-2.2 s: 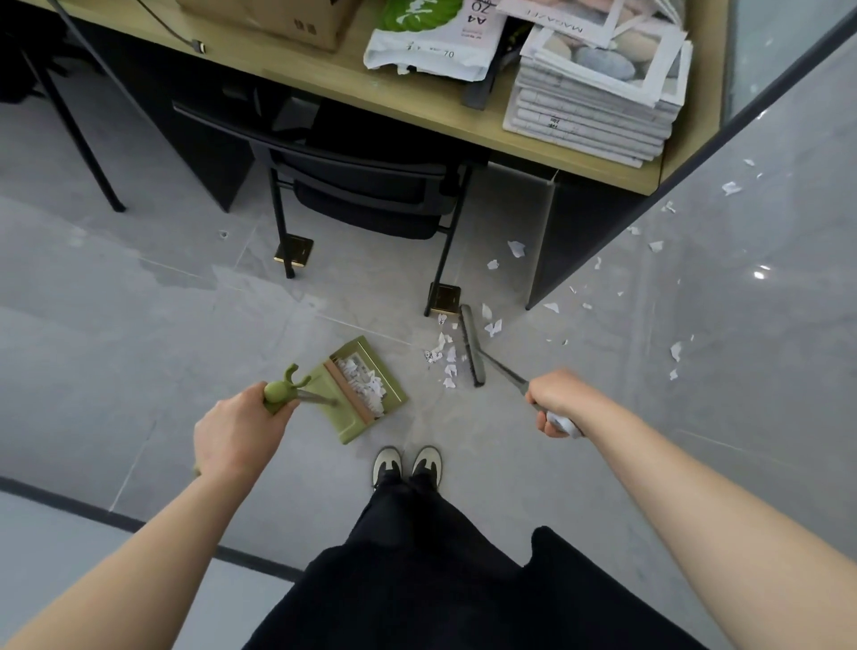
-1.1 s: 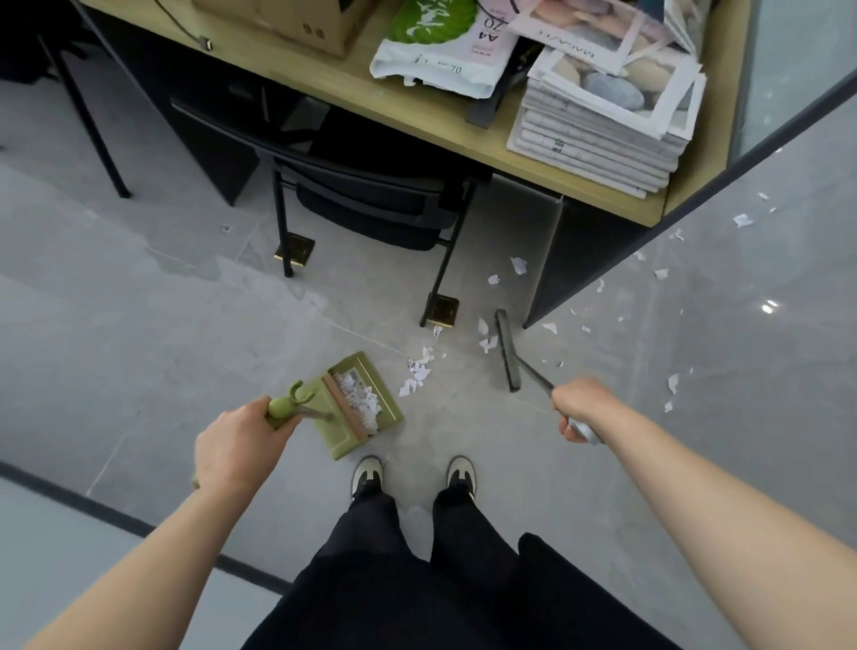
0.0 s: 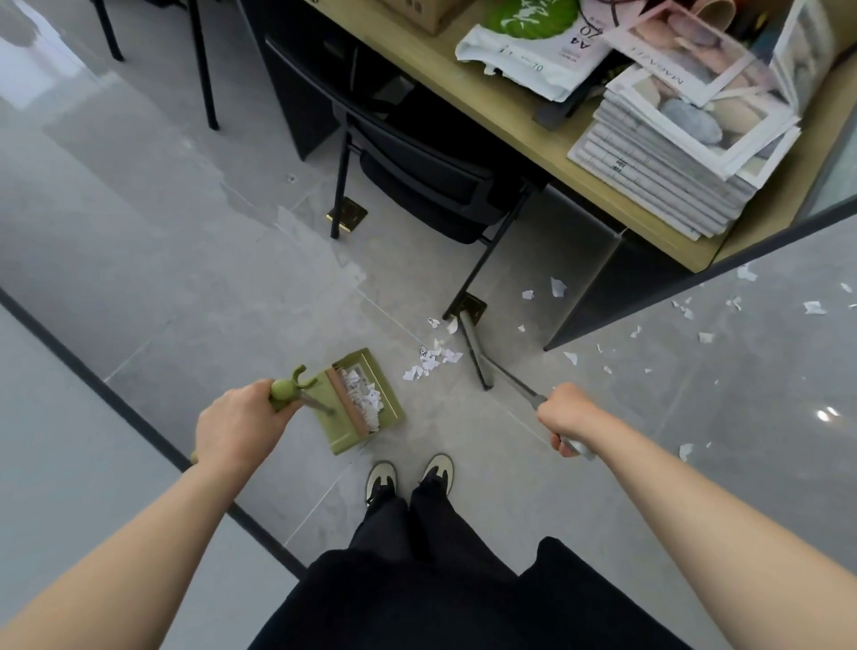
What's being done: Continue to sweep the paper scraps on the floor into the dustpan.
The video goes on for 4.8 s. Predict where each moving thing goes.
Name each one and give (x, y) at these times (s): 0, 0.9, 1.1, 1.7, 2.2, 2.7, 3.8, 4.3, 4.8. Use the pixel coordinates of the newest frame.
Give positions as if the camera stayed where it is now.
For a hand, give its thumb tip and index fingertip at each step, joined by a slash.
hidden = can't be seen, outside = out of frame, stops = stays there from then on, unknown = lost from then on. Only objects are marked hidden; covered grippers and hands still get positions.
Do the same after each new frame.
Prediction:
green long-handled dustpan: (343, 405) (339, 402) (337, 402) (336, 397) (336, 403) (334, 409) (329, 407) (340, 371) (340, 349)
grey broom: (503, 374) (470, 351) (471, 355) (455, 339) (464, 372) (490, 401) (422, 433) (446, 411) (491, 402)
pile of white paper scraps: (363, 395) (358, 393) (356, 394) (355, 390) (354, 396) (354, 399) (347, 393) (358, 357) (355, 335)
left hand: (307, 391)/(271, 414) (294, 400)/(265, 419) (290, 398)/(261, 416) (282, 410)/(251, 429) (289, 396)/(261, 411) (290, 400)/(263, 413) (289, 403)/(269, 425) (302, 363)/(279, 383) (301, 343)/(283, 366)
right hand: (561, 421)/(544, 424) (524, 401)/(517, 403) (526, 405)/(519, 406) (509, 387)/(501, 378) (545, 419)/(526, 407) (540, 457)/(526, 462) (506, 497)/(474, 468) (536, 487)/(506, 455) (577, 463)/(554, 459)

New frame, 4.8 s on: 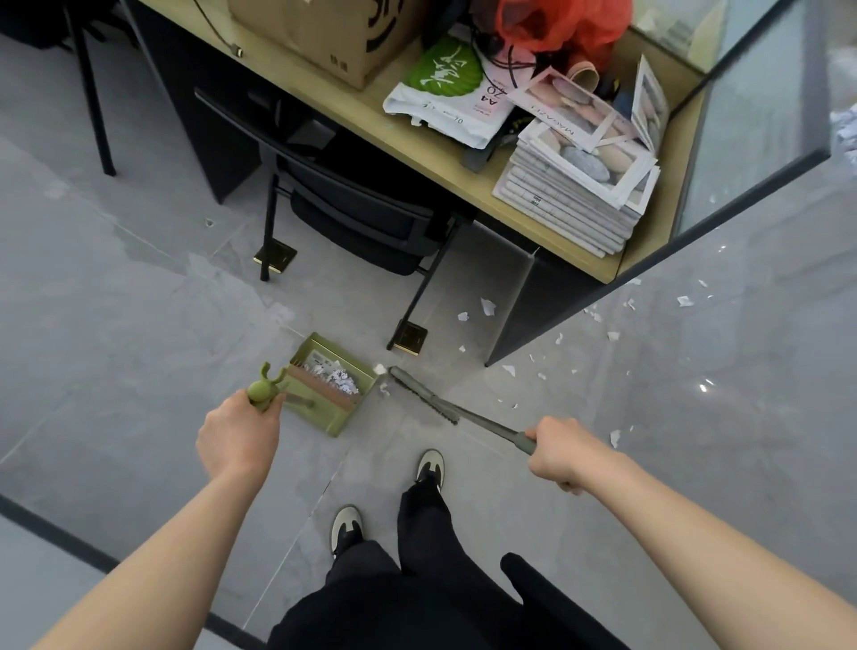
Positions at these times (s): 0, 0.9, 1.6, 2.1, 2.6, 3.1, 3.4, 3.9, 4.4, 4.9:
green long-handled dustpan: (317, 390) (378, 336) (378, 329) (350, 413) (336, 520) (389, 540) (430, 560) (497, 625) outside (644, 637)
grey broom: (473, 417) (535, 270) (520, 281) (486, 367) (477, 416) (488, 390) (496, 396) (539, 446) (648, 537) (719, 477)
pile of white paper scraps: (331, 374) (384, 321) (385, 314) (360, 396) (346, 497) (393, 519) (429, 537) (493, 602) outside (642, 615)
left hand: (276, 390)/(258, 417) (331, 340)/(314, 377) (336, 341)/(320, 375) (305, 437)/(285, 465) (292, 549)/(273, 580) (358, 600)/(348, 639) (416, 630)/outside outside outside outside
right hand: (559, 457)/(536, 458) (553, 289)/(550, 289) (544, 299)/(547, 302) (531, 387)/(521, 382) (537, 436)/(522, 439) (537, 389)/(546, 405) (557, 394)/(560, 398) (613, 432)/(606, 433) (722, 515)/(705, 505) (782, 474)/(779, 483)

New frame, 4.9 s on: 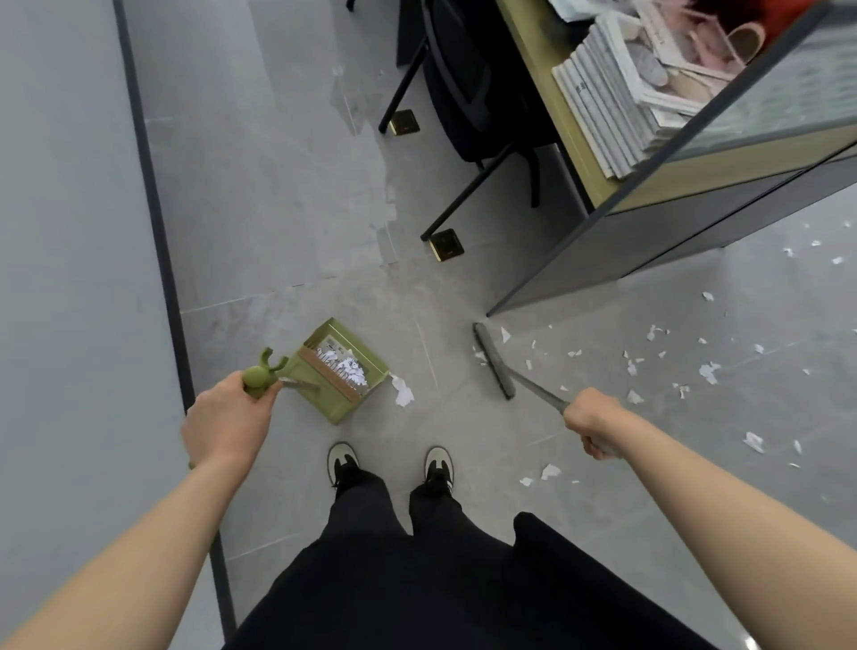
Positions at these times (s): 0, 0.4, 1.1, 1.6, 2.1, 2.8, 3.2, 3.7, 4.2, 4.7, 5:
green long-handled dustpan: (328, 375) (390, 388) (396, 433) (360, 487) (373, 523) (418, 539) (411, 536) (390, 544) (376, 529) (370, 511) (363, 513)
grey broom: (526, 382) (618, 378) (580, 389) (504, 457) (582, 521) (642, 579) (579, 570) (512, 509) (525, 477) (490, 459) (462, 468)
pile of white paper scraps: (343, 365) (405, 376) (410, 419) (377, 475) (391, 513) (436, 528) (429, 526) (411, 532) (392, 513) (386, 499) (378, 497)
left hand: (280, 373)/(257, 393) (346, 407)/(321, 428) (351, 453)/(323, 474) (319, 497)/(293, 514) (338, 521)/(305, 535) (372, 538)/(343, 549) (364, 540)/(336, 560) (344, 556)/(316, 582) (327, 544)/(300, 561) (319, 515)/(296, 525) (319, 515)/(295, 526)
right hand: (588, 424)/(577, 429) (638, 407)/(641, 410) (609, 422)/(602, 422) (552, 494)/(546, 496) (622, 573)/(620, 578) (670, 632)/(663, 628) (596, 601)/(586, 593) (533, 550)/(531, 546) (567, 525)/(559, 537) (537, 498)/(538, 518) (527, 510)/(514, 510)

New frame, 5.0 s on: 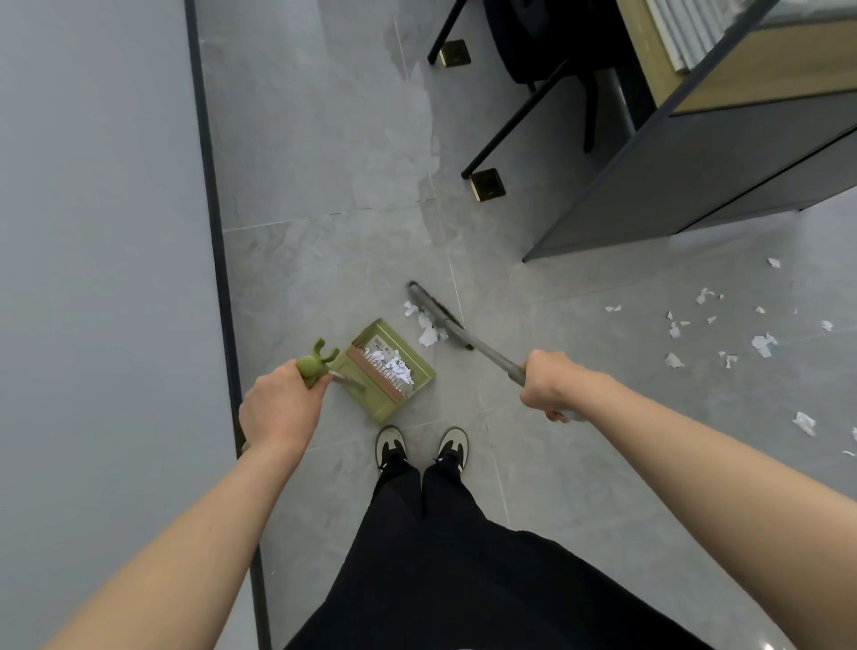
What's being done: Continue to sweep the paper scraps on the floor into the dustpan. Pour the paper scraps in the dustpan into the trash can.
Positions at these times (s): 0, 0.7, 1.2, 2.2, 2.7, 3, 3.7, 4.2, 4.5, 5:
green long-handled dustpan: (374, 377) (352, 384) (352, 397) outside outside outside outside hidden hidden hidden
grey broom: (478, 346) (435, 395) (430, 364) outside outside outside hidden hidden hidden hidden
pile of white paper scraps: (390, 365) (369, 373) (365, 379) outside outside outside outside hidden hidden hidden
left hand: (330, 368)/(307, 379) (314, 385)/(296, 400) (314, 418)/(308, 444) outside outside outside unknown
right hand: (541, 389)/(528, 394) (524, 433)/(507, 435) (530, 360)/(514, 368) outside outside outside unknown

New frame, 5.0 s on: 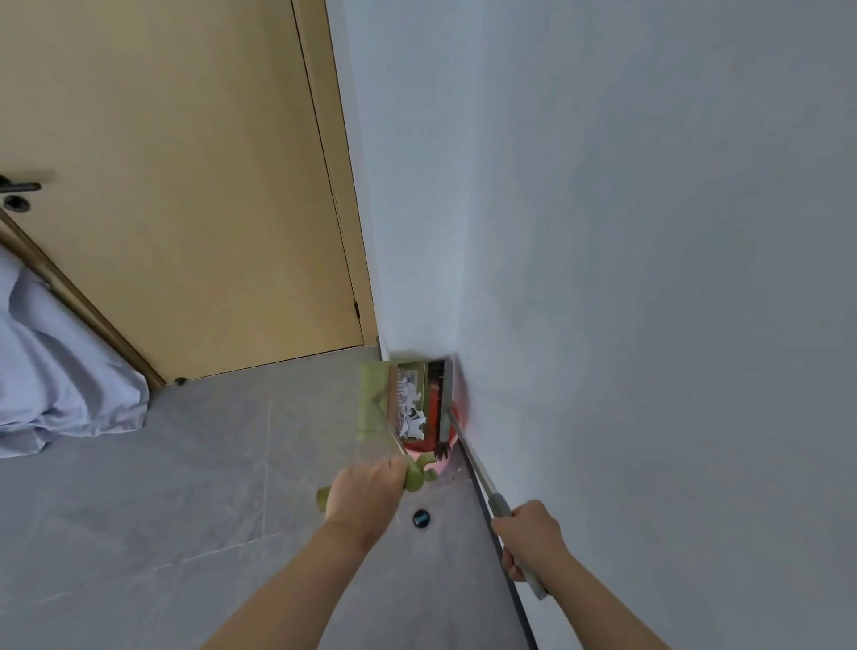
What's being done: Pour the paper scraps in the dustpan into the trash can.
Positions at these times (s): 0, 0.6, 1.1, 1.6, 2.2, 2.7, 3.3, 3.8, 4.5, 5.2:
grey broom: (473, 458) (471, 448) (467, 445) (466, 448) (462, 460) (466, 471) (457, 474) (460, 474) (466, 474) (471, 481)
pile of white paper scraps: (411, 405) (415, 404) (411, 409) (413, 410) (401, 413) (395, 423) (403, 420) (407, 413) (407, 417) (415, 422)
left hand: (373, 531)/(385, 503) (382, 534)/(389, 518) (372, 531)/(381, 512) (363, 512)/(375, 497) (361, 517)/(371, 503) (347, 522)/(363, 508) (357, 543)/(374, 520) (426, 472)/(420, 416) (408, 511)/(412, 501) (404, 526)/(413, 517)
right hand: (507, 530)/(504, 537) (492, 509)/(493, 515) (488, 499)/(488, 502) (482, 515)/(482, 522) (496, 535)/(493, 545) (502, 550)/(500, 557) (481, 548)/(482, 563) (478, 547)/(478, 564) (494, 556)/(492, 568) (494, 553)/(493, 567)

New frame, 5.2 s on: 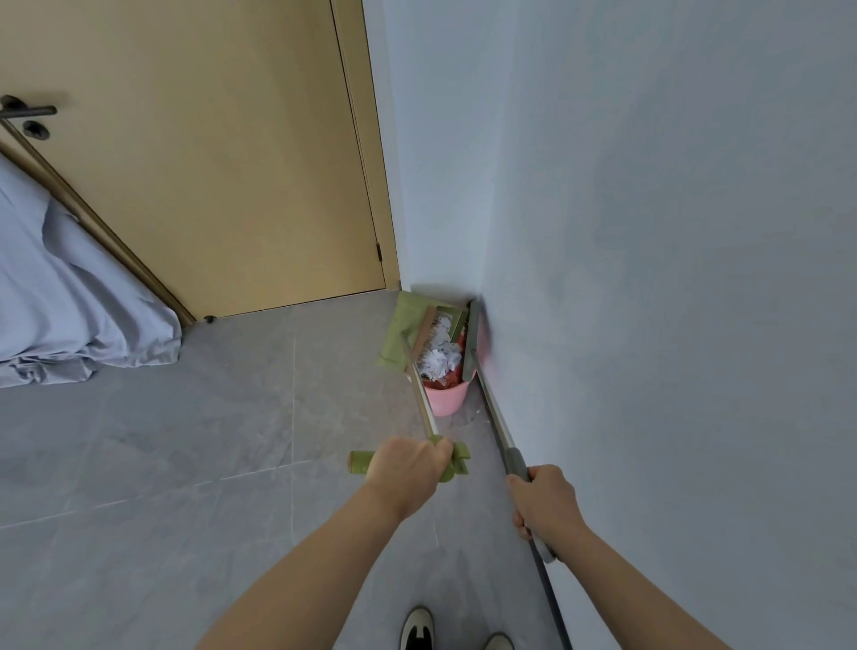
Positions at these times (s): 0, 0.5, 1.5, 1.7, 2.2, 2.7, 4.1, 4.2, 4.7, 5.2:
green long-handled dustpan: (419, 336) (419, 336) (421, 342) (421, 342) (426, 347) (429, 355) (410, 341) (409, 342) (401, 344) (382, 346)
grey broom: (495, 413) (494, 414) (494, 413) (495, 414) (498, 414) (497, 418) (485, 415) (487, 415) (478, 413) (466, 422)
pile of white paper scraps: (441, 354) (442, 364) (436, 375) (434, 374) (439, 375) (442, 384) (420, 390) (422, 400) stops
left hand: (428, 451)/(436, 444) (427, 437)/(436, 431) (434, 466)/(441, 459) (429, 456)/(436, 450) (439, 469)/(447, 458) (436, 468)/(444, 458) (414, 466)/(417, 464) (414, 467)/(418, 463) (402, 463)/(406, 460) (375, 453)/(387, 444)
right hand: (516, 481)/(514, 493) (517, 481)/(516, 493) (512, 483)/(511, 496) (512, 483)/(511, 496) (519, 486)/(517, 497) (517, 487)/(516, 498) (506, 487)/(503, 500) (506, 486)/(503, 499) (497, 483)/(495, 495) (497, 494)/(493, 503)

